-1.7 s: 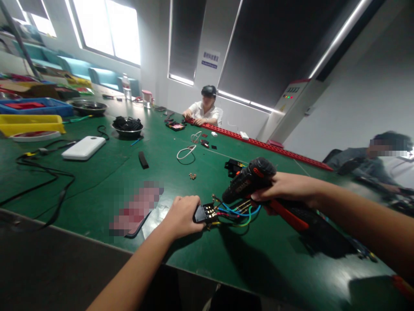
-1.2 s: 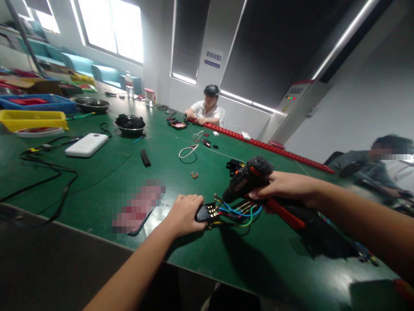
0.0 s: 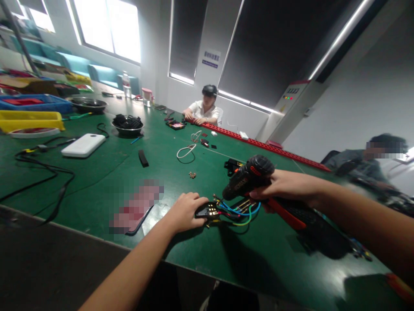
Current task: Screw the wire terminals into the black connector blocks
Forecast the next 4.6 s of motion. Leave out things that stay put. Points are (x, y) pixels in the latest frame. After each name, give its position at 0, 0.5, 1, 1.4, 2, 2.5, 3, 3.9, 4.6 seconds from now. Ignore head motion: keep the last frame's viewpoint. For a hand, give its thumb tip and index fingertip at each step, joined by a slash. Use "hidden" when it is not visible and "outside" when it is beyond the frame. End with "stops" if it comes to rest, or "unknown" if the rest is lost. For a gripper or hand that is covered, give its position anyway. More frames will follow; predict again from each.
left hand: (204, 219)/(210, 203) (204, 219)/(210, 203) (204, 219)/(210, 201) (204, 219)/(208, 200) (203, 219)/(206, 200) (203, 217)/(206, 200) (203, 217)/(207, 200) (202, 218)/(202, 205) (202, 217)/(202, 206)
right hand: (249, 198)/(243, 190) (253, 198)/(247, 188) (257, 199)/(250, 191) (254, 202)/(251, 195) (251, 199)/(241, 188) (256, 203)/(246, 191) (255, 204)/(240, 186) (249, 204)/(239, 196) (245, 204)/(234, 189)

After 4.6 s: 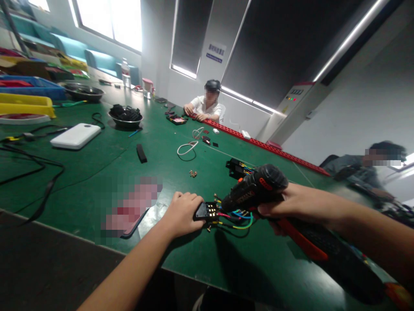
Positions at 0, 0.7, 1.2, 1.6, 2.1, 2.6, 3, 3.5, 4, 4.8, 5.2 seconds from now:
black and orange cordless drill: (272, 193) (276, 201) (263, 179) (264, 179) (264, 180) (271, 184) (273, 186) (275, 188) (277, 188) (303, 194) (294, 221)
left hand: (203, 220)/(203, 208) (203, 221)/(203, 207) (204, 221)/(204, 207) (204, 221)/(204, 207) (206, 221)/(204, 208) (206, 220)/(205, 208) (205, 220)/(204, 208) (205, 220)/(204, 207) (203, 220)/(203, 206) (202, 218)/(203, 205) (196, 214)/(201, 200)
right hand: (258, 214)/(242, 194) (268, 227)/(253, 215) (271, 203)/(264, 201) unknown

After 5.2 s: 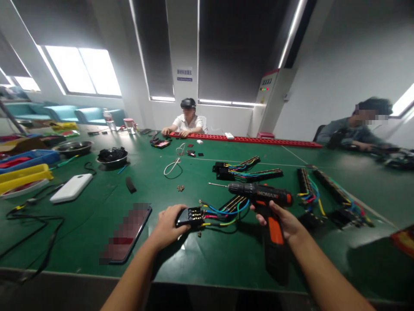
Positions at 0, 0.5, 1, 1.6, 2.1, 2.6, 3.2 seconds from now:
black and orange cordless drill: (267, 203) (273, 207) (271, 211) (270, 211) (270, 215) (271, 216) (280, 208)
black connector block: (191, 217) (178, 217) stops
left hand: (185, 225)/(188, 210) (173, 224)/(174, 209) (198, 236)/(201, 239) (198, 226)/(199, 231) (196, 226)/(198, 229) (196, 223)/(197, 226) (197, 224)/(197, 218)
right hand: (269, 203)/(254, 208) (278, 205)/(260, 208) (273, 206)/(256, 210) (272, 209)/(255, 213) (272, 213)/(255, 219) (270, 214)/(255, 218) (291, 208)/(266, 209)

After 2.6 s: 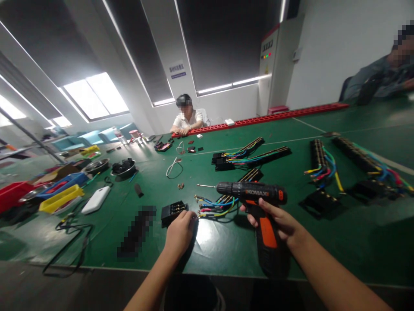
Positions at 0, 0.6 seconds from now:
black and orange cordless drill: (259, 203) (269, 193)
right hand: (257, 201)/(244, 207) (280, 192)/(256, 196)

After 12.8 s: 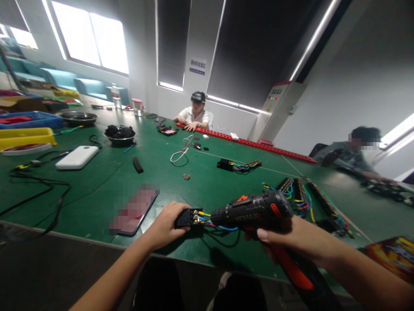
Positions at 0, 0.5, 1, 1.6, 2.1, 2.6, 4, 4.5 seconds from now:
black and orange cordless drill: (267, 221) (265, 221) (239, 193) (222, 190) (227, 186) hidden (237, 186) (239, 187)
right hand: (255, 234)/(255, 234) (251, 233)/(251, 233) (235, 221)/(218, 209) (217, 217)/(216, 210) (226, 216)/(221, 207) unknown

